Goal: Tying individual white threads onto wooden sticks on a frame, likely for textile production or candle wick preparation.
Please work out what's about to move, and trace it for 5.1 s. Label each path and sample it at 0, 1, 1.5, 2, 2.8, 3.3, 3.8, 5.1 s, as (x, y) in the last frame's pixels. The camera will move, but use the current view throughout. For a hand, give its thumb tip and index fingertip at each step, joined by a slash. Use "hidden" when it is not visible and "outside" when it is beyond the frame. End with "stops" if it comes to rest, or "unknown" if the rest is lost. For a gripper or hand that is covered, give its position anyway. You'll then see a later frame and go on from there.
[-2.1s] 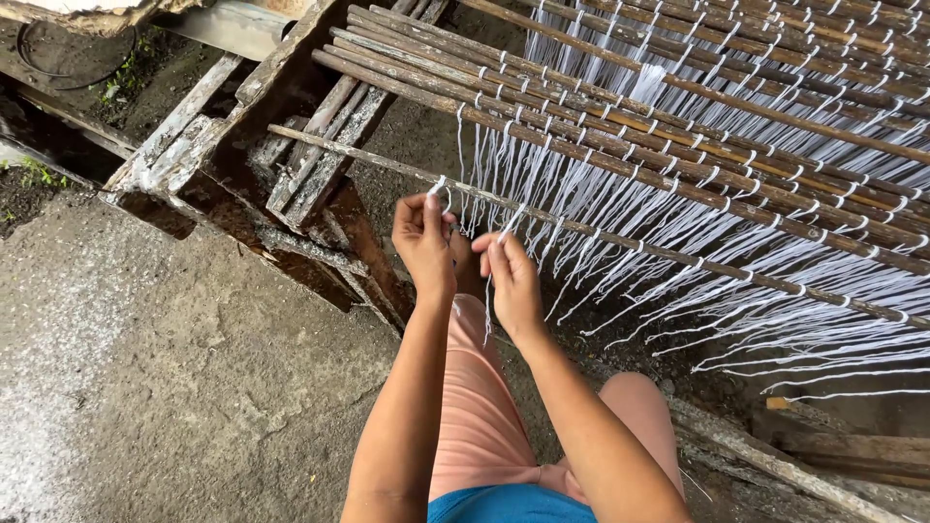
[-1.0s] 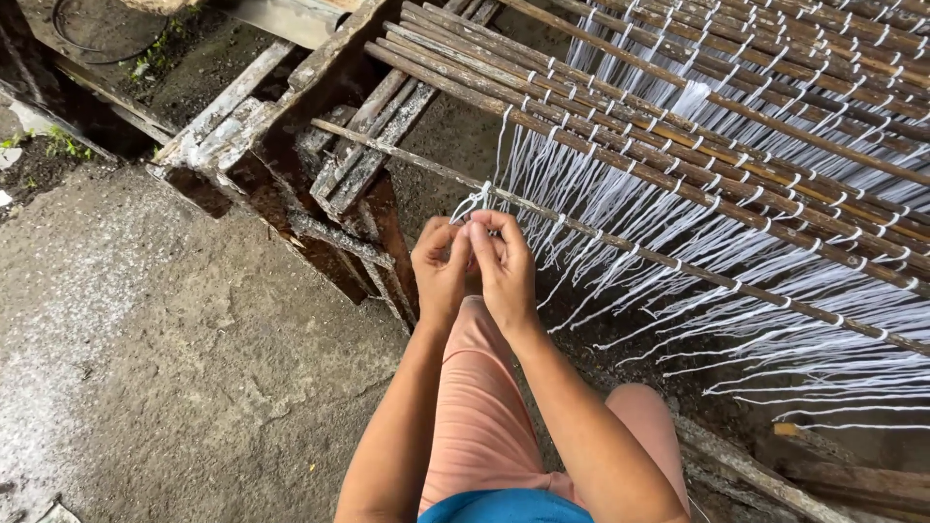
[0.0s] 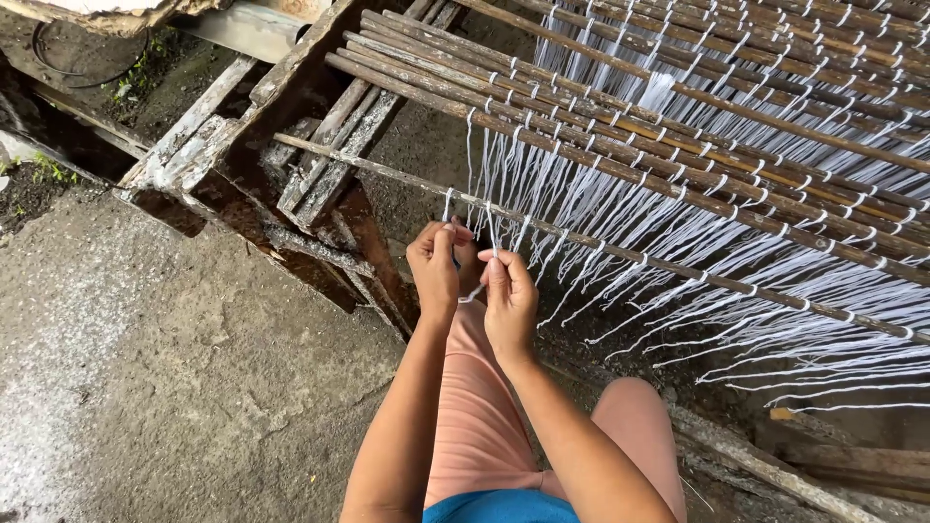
wooden stick with spaced white threads: (683, 272) (683, 272) (683, 272) (707, 231) (687, 207) stops
light brown wooden stick: (690, 92) (690, 92) (690, 92) (690, 92) outside (713, 107) (656, 232) (676, 246)
bundle of white threads: (655, 96) (655, 96) (655, 96) (655, 96) (697, 16) (793, 58) (592, 295) (616, 248)
right hand: (495, 259)/(479, 256) (701, 451)/(691, 428) outside outside outside unknown

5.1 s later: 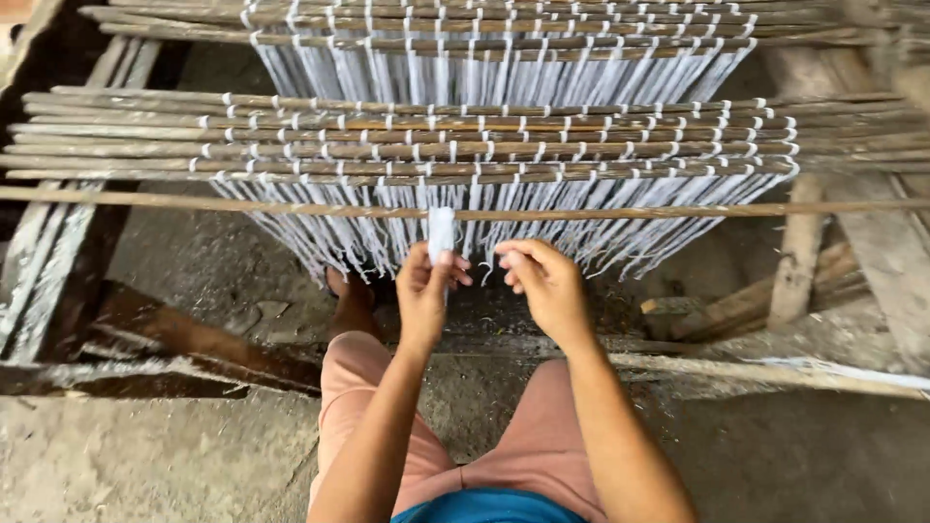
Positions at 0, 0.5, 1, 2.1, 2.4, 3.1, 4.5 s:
bundle of white threads: (440, 244) (434, 247) (427, 250) (422, 266) (415, 262) (388, 268) (398, 272)
left hand: (447, 252)/(449, 253) (435, 247)/(440, 249) (432, 249)/(436, 257) (441, 276)/(445, 272) (422, 269)/(434, 269) (412, 273)/(425, 275) (433, 278)/(442, 272)
right hand: (514, 254)/(499, 247) (464, 235)/(461, 231) (469, 248)/(466, 231) (456, 250)/(456, 249) (500, 234)/(496, 227) (639, 235)/(616, 240) (754, 238)/(745, 247)

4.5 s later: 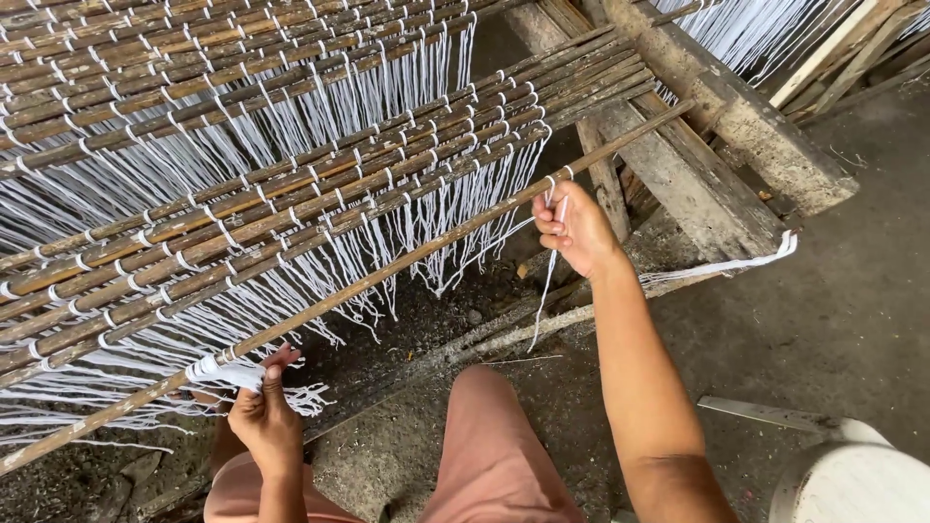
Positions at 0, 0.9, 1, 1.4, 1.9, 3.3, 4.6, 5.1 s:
bundle of white threads: (240, 376) (260, 363) (258, 365) (250, 372) (233, 370) (250, 375) (265, 378) (266, 373)
left hand: (274, 369)/(284, 357) (267, 372)/(292, 370) (267, 373)/(291, 372) (259, 374)/(268, 380) (238, 363)/(259, 371) (270, 362)/(279, 362) (291, 388)/(293, 389) (280, 383)/(287, 384)
right hand: (552, 191)/(549, 203) (342, 354)/(343, 354) (292, 357)/(292, 337) (247, 360)/(251, 355) (240, 352)/(242, 351) (277, 357)/(278, 344) (312, 367)/(309, 369) (309, 378)/(303, 376)

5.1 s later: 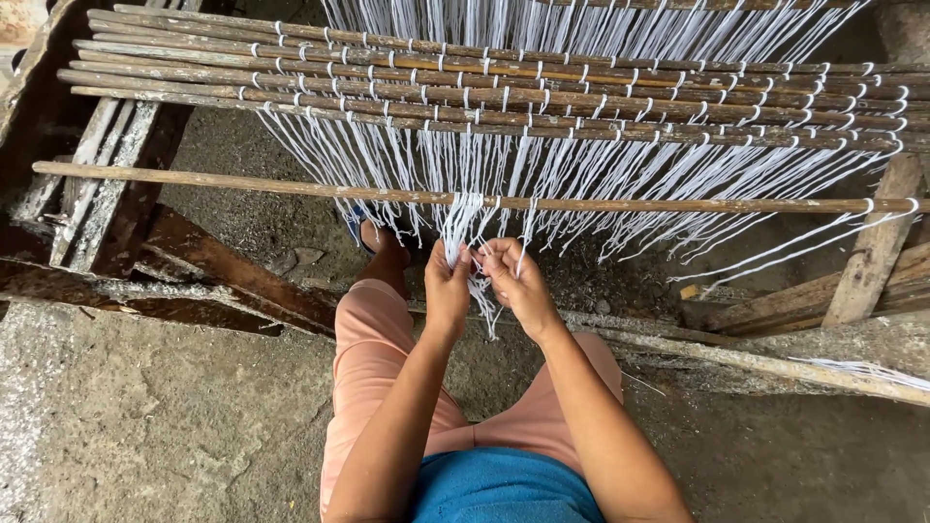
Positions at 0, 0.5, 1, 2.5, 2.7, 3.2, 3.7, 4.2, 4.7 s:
bundle of white threads: (459, 232) (469, 246) (467, 247) (440, 221) (436, 217) (435, 215) (452, 219) (460, 212) (458, 214)
left hand: (465, 247)/(468, 251) (494, 279)/(490, 280) (474, 280)/(474, 281) (460, 222)/(461, 235) (458, 216)/(460, 239) (456, 220)/(460, 244) (474, 222)/(478, 236) (462, 221)/(477, 224) (459, 226)/(466, 229)
right hand: (491, 255)/(486, 251) (481, 270)/(482, 262) (481, 276)/(485, 278) (579, 219)/(567, 222) (678, 214)/(653, 216) (758, 212)/(727, 215) (618, 272)/(604, 286) (604, 337)/(642, 325) (476, 215)/(478, 201)

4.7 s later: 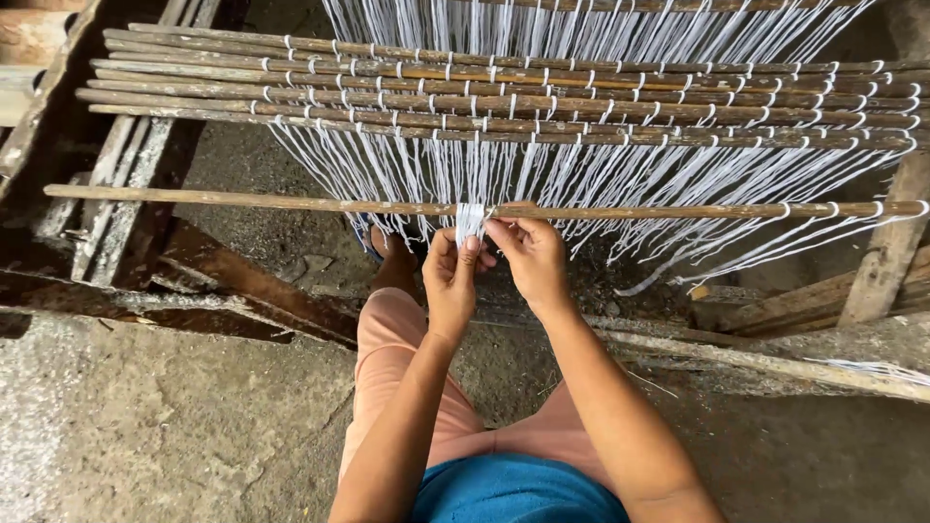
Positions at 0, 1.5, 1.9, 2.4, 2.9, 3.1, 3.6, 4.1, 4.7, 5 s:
bundle of white threads: (469, 228) (424, 231) (424, 232) (428, 234) stops
left hand: (471, 240)/(477, 243) (435, 237)/(442, 252) (435, 238)/(442, 244) (440, 240)/(448, 247) (432, 238)/(435, 258) (437, 236)/(442, 258) (438, 236)/(444, 257) (439, 236)/(447, 257) (440, 238)/(448, 255) (435, 243)/(444, 249)
right hand: (487, 228)/(488, 215) (616, 229)/(606, 237) (699, 225)/(669, 231) (634, 260)/(606, 279) (613, 302)/(617, 318) (599, 303)/(598, 310) (606, 287)/(595, 264) (592, 281)/(568, 282) (575, 296)/(557, 295) (506, 377)/(516, 372)

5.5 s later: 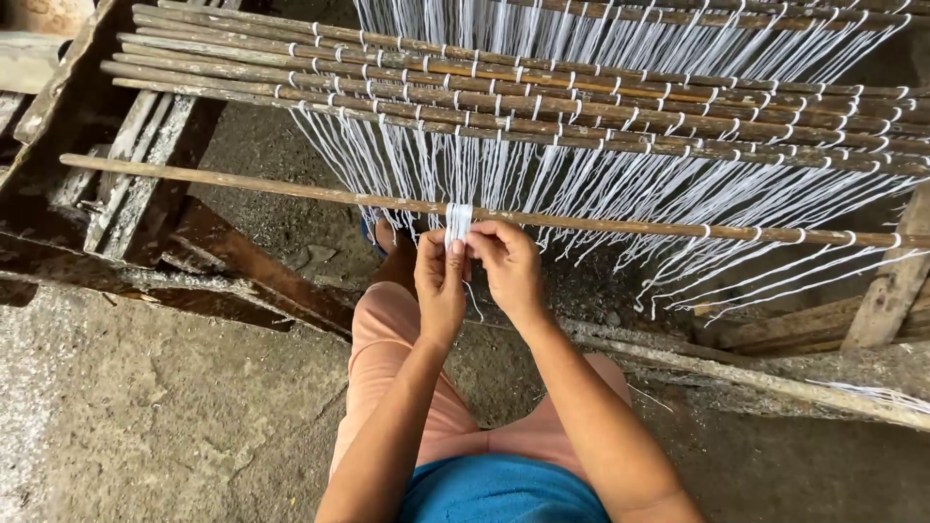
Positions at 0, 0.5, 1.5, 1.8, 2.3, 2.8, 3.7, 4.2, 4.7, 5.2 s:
right hand: (464, 236)/(465, 228) (509, 247)/(499, 232) (524, 220)/(498, 217) (532, 222)/(505, 204) (490, 269)/(481, 269) (482, 316)/(479, 319) (592, 235)/(566, 239) (646, 235)/(597, 251) (502, 380)/(516, 388) (465, 229)/(467, 228)

